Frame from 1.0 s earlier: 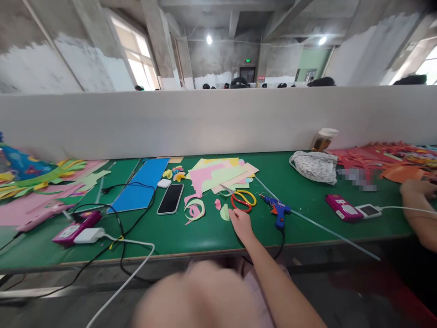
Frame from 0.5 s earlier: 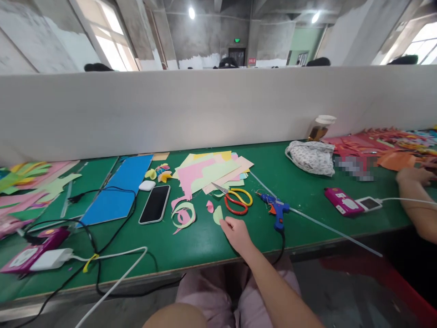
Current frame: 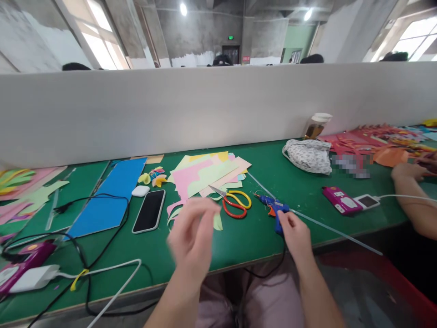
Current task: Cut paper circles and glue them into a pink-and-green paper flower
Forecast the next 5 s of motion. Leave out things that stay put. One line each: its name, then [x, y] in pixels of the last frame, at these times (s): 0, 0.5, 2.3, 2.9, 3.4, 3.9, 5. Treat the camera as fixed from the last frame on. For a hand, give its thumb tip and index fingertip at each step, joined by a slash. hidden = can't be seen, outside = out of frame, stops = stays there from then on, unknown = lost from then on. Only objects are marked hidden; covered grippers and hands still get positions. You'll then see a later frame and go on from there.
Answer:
folded pink paper petal: [207, 211] [207, 211] [207, 211] [207, 211] [207, 211] [208, 212] [218, 214]

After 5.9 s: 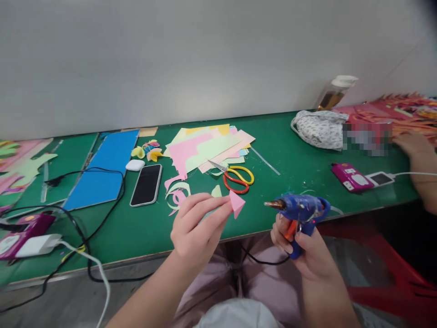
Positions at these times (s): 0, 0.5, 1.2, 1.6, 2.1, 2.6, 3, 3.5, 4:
blue hot glue gun: [302, 211] [297, 213] [298, 221] [295, 223] [293, 223] [298, 220] [293, 223] stops
right hand: [290, 231]/[280, 227] [279, 226]/[280, 230] [275, 229]/[285, 247] [273, 231]/[284, 244] [272, 236]/[282, 244] [275, 232]/[284, 242] [273, 236]/[281, 242] stops

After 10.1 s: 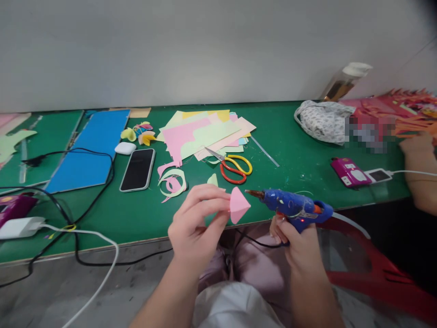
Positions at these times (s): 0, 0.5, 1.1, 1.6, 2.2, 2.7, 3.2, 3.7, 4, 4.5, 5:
blue hot glue gun: [294, 206] [296, 179] [280, 175] stops
folded pink paper petal: [238, 205] [207, 183] [200, 182] [200, 178] [206, 173] [210, 175] [216, 176] [233, 192] [234, 196] stops
folded light green paper circle: [212, 179] [212, 179] [212, 179] [207, 194] [211, 202] [210, 203] [221, 199] [245, 181] [242, 185] stops
left hand: [227, 206]/[235, 208] [206, 185]/[203, 182] [199, 184]/[196, 182] [199, 181]/[198, 180] [204, 176]/[202, 176] [208, 180]/[207, 178] [214, 179]/[213, 178] [227, 195]/[231, 188] [228, 197]/[230, 193] [230, 196]/[233, 191] [230, 196]/[233, 191]
right hand: [273, 217]/[279, 224] [285, 182]/[285, 193] [234, 190]/[238, 190] [219, 197]/[218, 204] [220, 213]/[221, 196] [222, 213]/[216, 210] [234, 207]/[232, 207] [259, 187]/[252, 188] [258, 193]/[251, 192] [255, 195]/[248, 193] [254, 195]/[247, 194]

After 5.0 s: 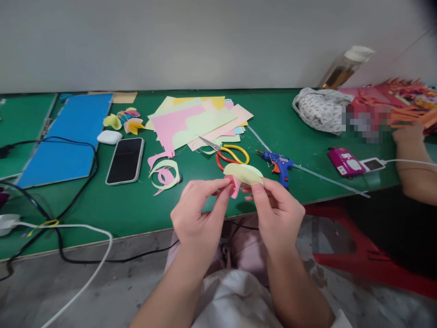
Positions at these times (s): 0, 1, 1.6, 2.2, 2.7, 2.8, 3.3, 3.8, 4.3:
folded pink paper petal: [235, 186] [235, 185] [235, 185] [236, 185] [238, 185] [238, 186] [250, 194] [248, 204] [236, 208]
folded light green paper circle: [244, 173] [244, 174] [244, 173] [245, 173] [245, 175] [245, 175] [248, 180] [243, 190] [246, 209]
left hand: [228, 187]/[231, 182] [228, 186]/[232, 180] [228, 186]/[233, 179] [232, 186]/[236, 178] [234, 184]/[237, 177] [234, 184]/[237, 176] [218, 204]/[235, 198] [221, 210]/[240, 200] [228, 206]/[236, 204]
right hand: [253, 186]/[246, 184] [253, 187]/[244, 184] [252, 187]/[244, 184] [252, 188]/[245, 184] [253, 187]/[247, 185] [253, 187]/[246, 185] [257, 180]/[257, 193] [252, 186]/[257, 201] [249, 180]/[249, 194]

